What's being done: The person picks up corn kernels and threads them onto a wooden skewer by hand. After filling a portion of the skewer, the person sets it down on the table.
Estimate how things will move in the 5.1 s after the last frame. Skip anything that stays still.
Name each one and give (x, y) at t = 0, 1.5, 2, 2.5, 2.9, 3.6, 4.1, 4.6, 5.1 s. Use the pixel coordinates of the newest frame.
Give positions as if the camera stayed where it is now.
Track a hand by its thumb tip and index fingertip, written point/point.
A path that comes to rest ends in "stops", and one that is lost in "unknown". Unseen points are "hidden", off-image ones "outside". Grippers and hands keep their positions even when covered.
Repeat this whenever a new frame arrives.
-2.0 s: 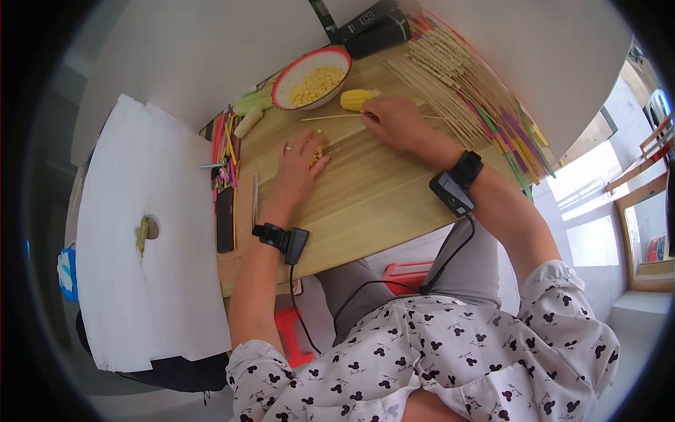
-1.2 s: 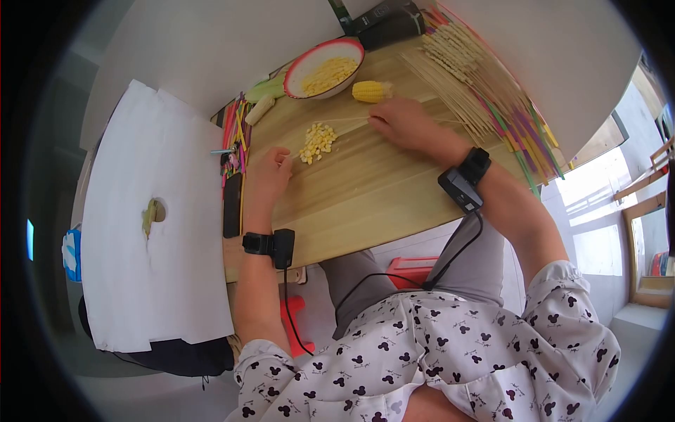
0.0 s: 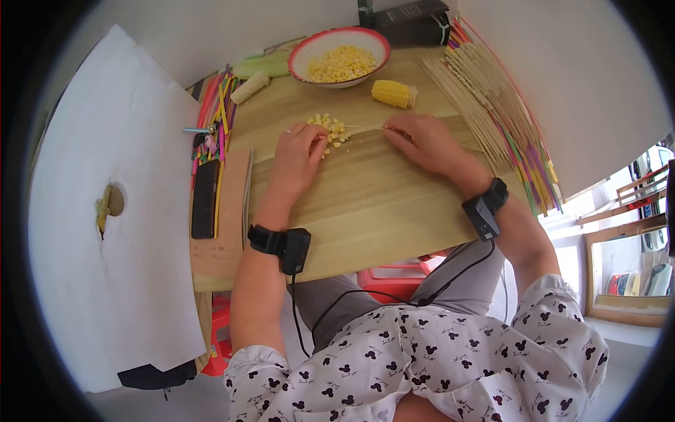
thin wooden skewer: (361, 129) (352, 123) (353, 124) (351, 122) (354, 122) (347, 120) (341, 121) (329, 122) (329, 126)
yellow corn kernel: hidden (310, 116) (310, 115) (313, 114) (316, 113) (292, 108) (326, 116) (367, 136) (365, 135)
left hand: (324, 142)/(323, 136) (300, 122)/(305, 114) (302, 122)/(307, 115) (305, 122)/(308, 114) (309, 121)/(311, 113) (284, 118)/(289, 107) (317, 124)/(320, 113) (360, 144)/(364, 132) (358, 141)/(360, 132)
right hand: (390, 134)/(391, 132) (385, 135)/(375, 125) (384, 136)/(373, 126) (386, 135)/(375, 125) (386, 135)/(375, 123) (388, 136)/(385, 131) (381, 138)/(380, 133) (377, 143)/(376, 145) (380, 144)/(379, 145)

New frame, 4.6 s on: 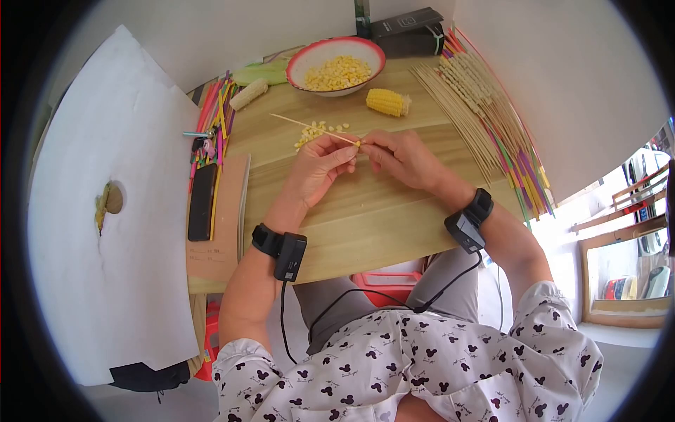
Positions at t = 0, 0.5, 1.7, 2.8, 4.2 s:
thin wooden skewer: (322, 130) (322, 134) (352, 120) (349, 124) (345, 127)
yellow corn kernel: (358, 143) (356, 143) (386, 128) (387, 131) (383, 134)
left hand: (351, 150)/(355, 140) (349, 148)/(351, 139) (336, 155)/(335, 150) (290, 123)/(290, 125) (290, 125)/(287, 119)
right hand: (367, 150)/(366, 152) (370, 151)/(369, 152) (394, 133)/(396, 129) (395, 136)/(397, 134) (391, 139)/(393, 140)

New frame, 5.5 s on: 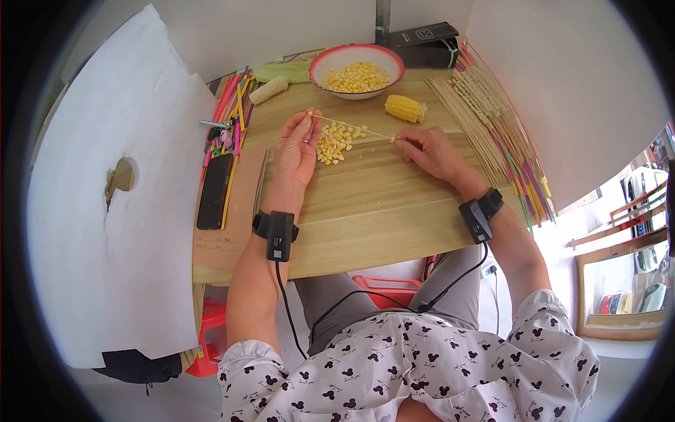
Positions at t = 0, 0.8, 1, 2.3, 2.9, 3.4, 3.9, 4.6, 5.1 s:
thin wooden skewer: (356, 128) (352, 128) (352, 128) (353, 128) (340, 130) (367, 114) (359, 121) (358, 131) (358, 131)
yellow corn kernel: (310, 113) (306, 112) (305, 112) (349, 127) (377, 141) (396, 126) (393, 132) (390, 139) (391, 139)
left hand: (306, 121)/(304, 115) (302, 121)/(300, 115) (302, 121)/(299, 115) (343, 131)/(346, 124) (371, 145)/(373, 135) (340, 130)/(342, 122) (361, 146)/(364, 140) (305, 121)/(309, 116) (310, 124)/(311, 115)
right hand: (400, 143)/(400, 144) (395, 147)/(395, 151) (394, 148)/(394, 151) (394, 142)/(394, 137) (389, 148)/(388, 144) (406, 134)/(406, 132) (403, 139)/(405, 137) (401, 144)/(403, 143) (402, 145)/(404, 145)

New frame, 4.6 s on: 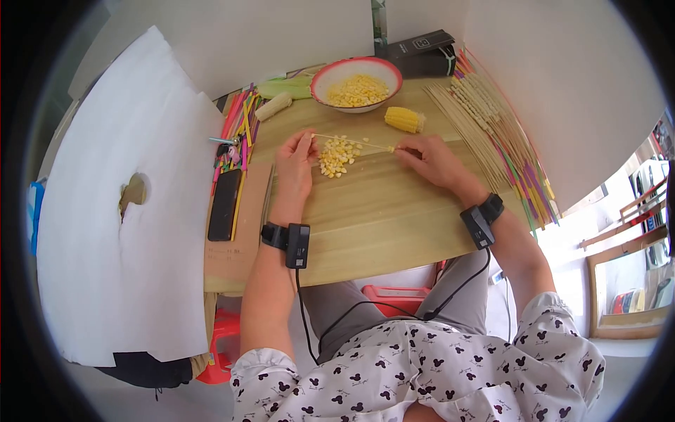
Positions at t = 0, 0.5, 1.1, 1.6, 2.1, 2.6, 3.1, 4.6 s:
yellow corn kernel: (312, 135) (314, 133) (314, 133) (310, 133) (309, 134) (310, 132) (316, 133) (381, 146)
left hand: (307, 135)/(311, 130) (313, 138)/(313, 129) (314, 137)/(313, 128) (309, 138)/(308, 129) (307, 139)/(307, 130) (308, 139)/(308, 129) (312, 137)/(312, 128) (378, 161)/(384, 146)

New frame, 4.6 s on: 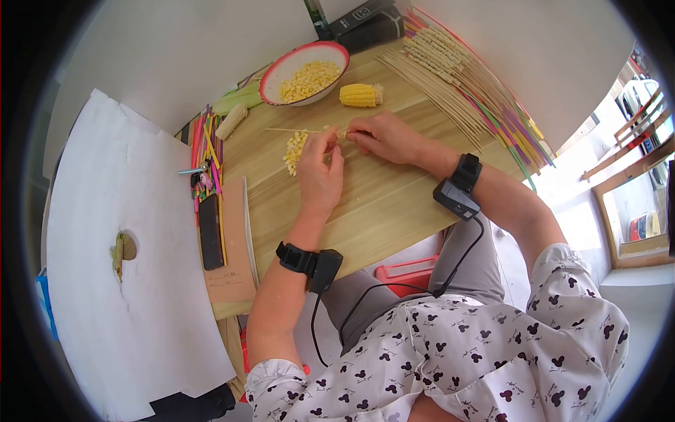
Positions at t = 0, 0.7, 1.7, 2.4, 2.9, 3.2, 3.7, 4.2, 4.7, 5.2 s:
yellow corn kernel: (336, 132) (339, 130) (347, 122) (344, 133) (344, 135) (344, 135) (343, 135) (345, 135) (342, 133) (339, 133)
yellow corn kernel: hidden hidden hidden (267, 137) (267, 137) (267, 137) (267, 135) (270, 136) (294, 131) (336, 133)
left hand: (338, 148)/(339, 131) (332, 145)/(336, 133) (311, 151)/(309, 146) (265, 142)/(262, 137) (267, 143)/(263, 138) (267, 142)/(263, 138) (268, 140)/(265, 138) (270, 142)/(266, 140) (293, 140)/(289, 137) (333, 147)/(332, 135)
right hand: (352, 138)/(357, 140) (353, 135)/(357, 137) (362, 127)/(365, 123) (360, 136)/(363, 135) (360, 137)/(362, 136) unknown

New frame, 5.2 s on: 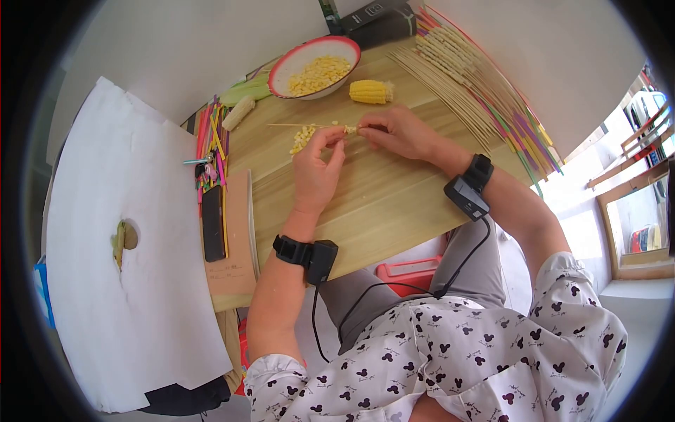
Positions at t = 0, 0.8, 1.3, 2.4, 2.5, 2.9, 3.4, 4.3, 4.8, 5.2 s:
thin wooden skewer: (313, 126) (322, 110) (323, 119) (320, 127) (320, 127) (321, 128) (319, 127) (320, 127) (314, 128) (308, 134)
yellow corn kernel: (354, 130) (360, 116) (362, 122) (359, 127) (360, 127) (360, 128) (359, 128) (360, 127) (356, 130) (353, 133)
yellow corn kernel: (351, 129) (357, 116) (359, 122) (356, 128) (356, 128) (357, 128) (356, 128) (357, 127) (353, 129) (350, 133)
yellow corn kernel: (348, 129) (354, 115) (355, 121) (353, 127) (353, 127) (355, 128) (352, 128) (353, 127) (349, 129) (347, 133)
yellow corn kernel: (345, 129) (350, 115) (352, 121) (351, 128) (351, 128) (352, 128) (349, 127) (350, 127) (346, 128) (344, 134)
yellow corn kernel: hidden hidden hidden (274, 128) (274, 128) (276, 126) (273, 125) (283, 126) (319, 128) (341, 133)
left hand: (341, 143)/(341, 130) (336, 139)/(337, 120) (330, 147)/(331, 142) (270, 135)/(269, 128) (270, 135)/(269, 128) (273, 135)/(270, 128) (270, 133)/(271, 126) (278, 132)/(279, 128) (311, 132)/(313, 128) (334, 135)/(337, 132)
right hand: (363, 133)/(366, 135) (368, 120)/(370, 119) (370, 125)/(372, 124) (369, 132)/(370, 131) unknown

